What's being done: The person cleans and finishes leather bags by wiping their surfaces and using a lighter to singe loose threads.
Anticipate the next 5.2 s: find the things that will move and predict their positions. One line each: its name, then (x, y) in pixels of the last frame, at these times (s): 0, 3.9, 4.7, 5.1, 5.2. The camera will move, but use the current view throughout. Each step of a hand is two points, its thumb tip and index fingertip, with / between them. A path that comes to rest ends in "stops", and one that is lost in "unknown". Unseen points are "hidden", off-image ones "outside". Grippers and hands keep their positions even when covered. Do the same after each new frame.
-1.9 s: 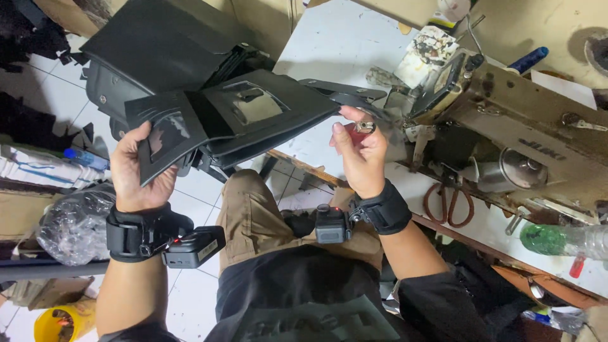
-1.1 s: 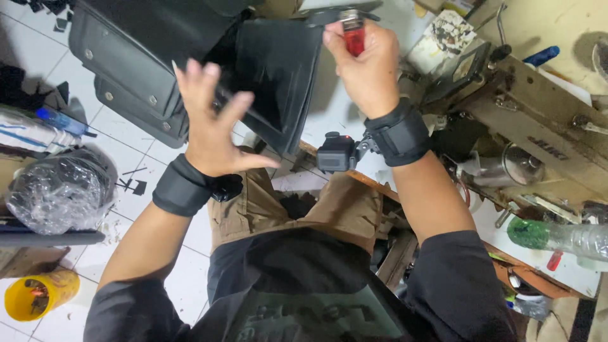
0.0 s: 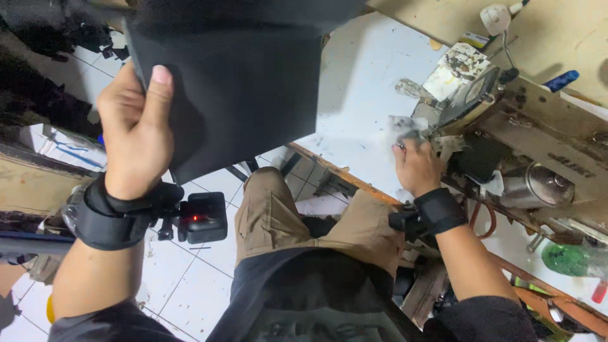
black leather clutch bag: (233, 90) (164, 143) (231, 105) (278, 89) (291, 91)
stained white wiping cloth: (405, 131) (376, 112) (382, 136) hidden hidden
left hand: (168, 67)/(183, 62) (72, 194)/(85, 188) (162, 116)/(174, 135) (239, 74)/(241, 88) (249, 75)/(255, 75)
right hand: (396, 147)/(405, 137) (380, 138)/(364, 129) (399, 139)/(383, 128) (399, 113)/(403, 114) (386, 118)/(397, 109)

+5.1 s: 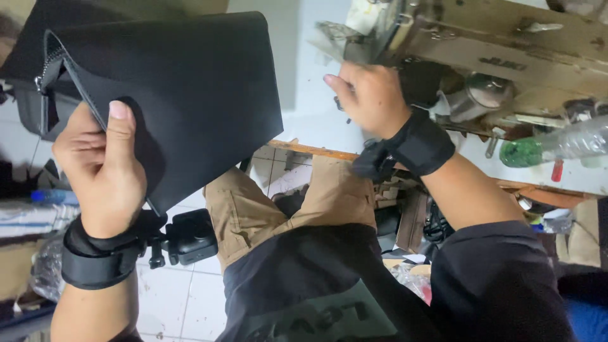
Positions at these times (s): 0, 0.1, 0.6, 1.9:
black leather clutch bag: (176, 105) (191, 102) (215, 115) (187, 76)
left hand: (117, 105)/(132, 118) (128, 104)/(142, 98) (164, 134)/(162, 128) (120, 97)/(110, 79)
right hand: (331, 81)/(337, 80) (320, 91)/(329, 76) (279, 63)/(296, 22) (291, 74)/(294, 61)

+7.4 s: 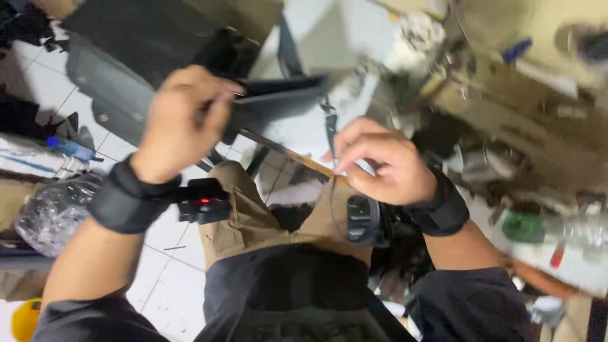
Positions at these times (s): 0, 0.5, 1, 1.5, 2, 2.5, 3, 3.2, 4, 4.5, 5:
black leather clutch bag: (271, 100) (193, 107) (194, 107) (199, 111) (201, 110) (205, 114) (205, 112) (198, 104) (116, 41) (232, 90) (428, 230)
black leather wrist strap: (332, 138) (220, 138) (266, 129) (239, 138) (251, 123) (257, 114) (252, 118) (249, 120) (254, 82) (258, 56) (487, 302)
left hand: (222, 96)/(232, 91) (183, 98)/(181, 84) (175, 89)/(179, 84) (178, 85)/(186, 86) (182, 87)/(187, 79) (187, 88)/(185, 83) (187, 82)/(190, 78) (185, 81)/(175, 77) (128, 93)/(110, 93) (284, 171)/(262, 122) (322, 187)/(345, 178)
right hand: (347, 167)/(340, 170) (221, 123)/(207, 119) (227, 83)/(211, 73) (195, 88)/(185, 69) (212, 82)/(211, 73) (212, 84)/(225, 76) (212, 104)/(220, 80) (227, 107)/(200, 49) (196, 43)/(197, 9) (276, 99)/(267, 53) (495, 267)/(486, 228)

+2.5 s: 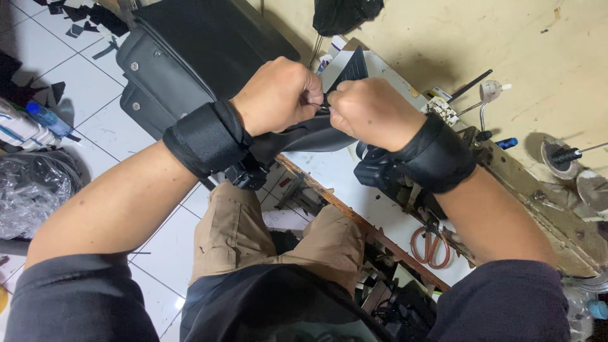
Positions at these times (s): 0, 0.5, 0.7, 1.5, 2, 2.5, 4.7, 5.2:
black leather clutch bag: (315, 133) (313, 131) (312, 122) (318, 61) (361, 126) (446, 290) outside outside
black leather wrist strap: (360, 149) (354, 151) (351, 151) (371, 125) (385, 108) outside outside (335, 338)
left hand: (311, 107)/(313, 103) (312, 102)/(314, 100) (321, 103)/(310, 96) (298, 100)/(287, 95) (386, 206)/(379, 160) (395, 228)/(415, 226) unknown
right hand: (334, 112)/(345, 110) (329, 128)/(344, 113) (328, 133)/(331, 81) (358, 84)/(386, 65) (382, 144)/(393, 109) (499, 336)/(495, 300) outside outside

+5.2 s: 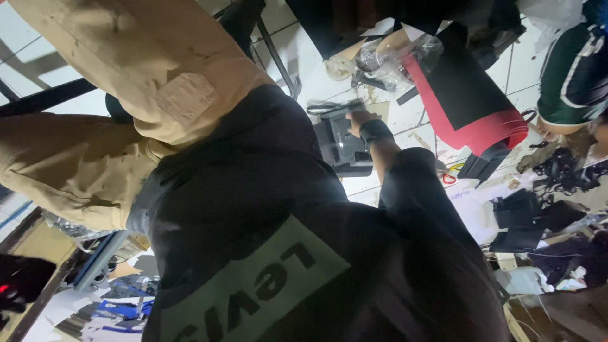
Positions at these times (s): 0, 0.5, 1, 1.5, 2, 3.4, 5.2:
right hand: (349, 132)/(347, 116) (317, 138)/(312, 129) (160, 194)/(151, 177) outside outside outside outside

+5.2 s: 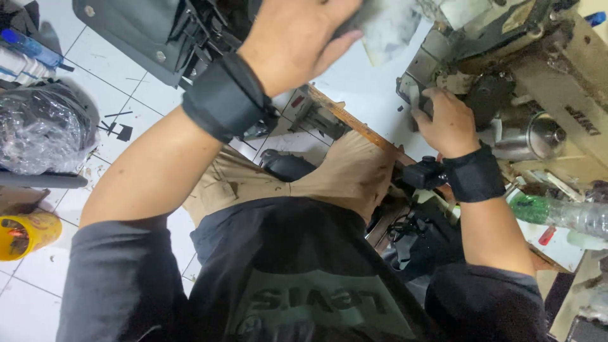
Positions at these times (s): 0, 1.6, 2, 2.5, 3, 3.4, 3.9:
red lighter: hidden (279, 170) hidden hidden hidden (264, 279) (297, 315)
black leather clutch bag: hidden hidden (206, 334) (228, 316) (180, 293) (63, 269) (58, 266)
right hand: (413, 112)/(426, 90) (291, 192)/(294, 189) (316, 232)/(328, 227) (325, 216)/(339, 214) (301, 225)/(305, 225) (272, 277)/(282, 281) (309, 313)/(311, 307)

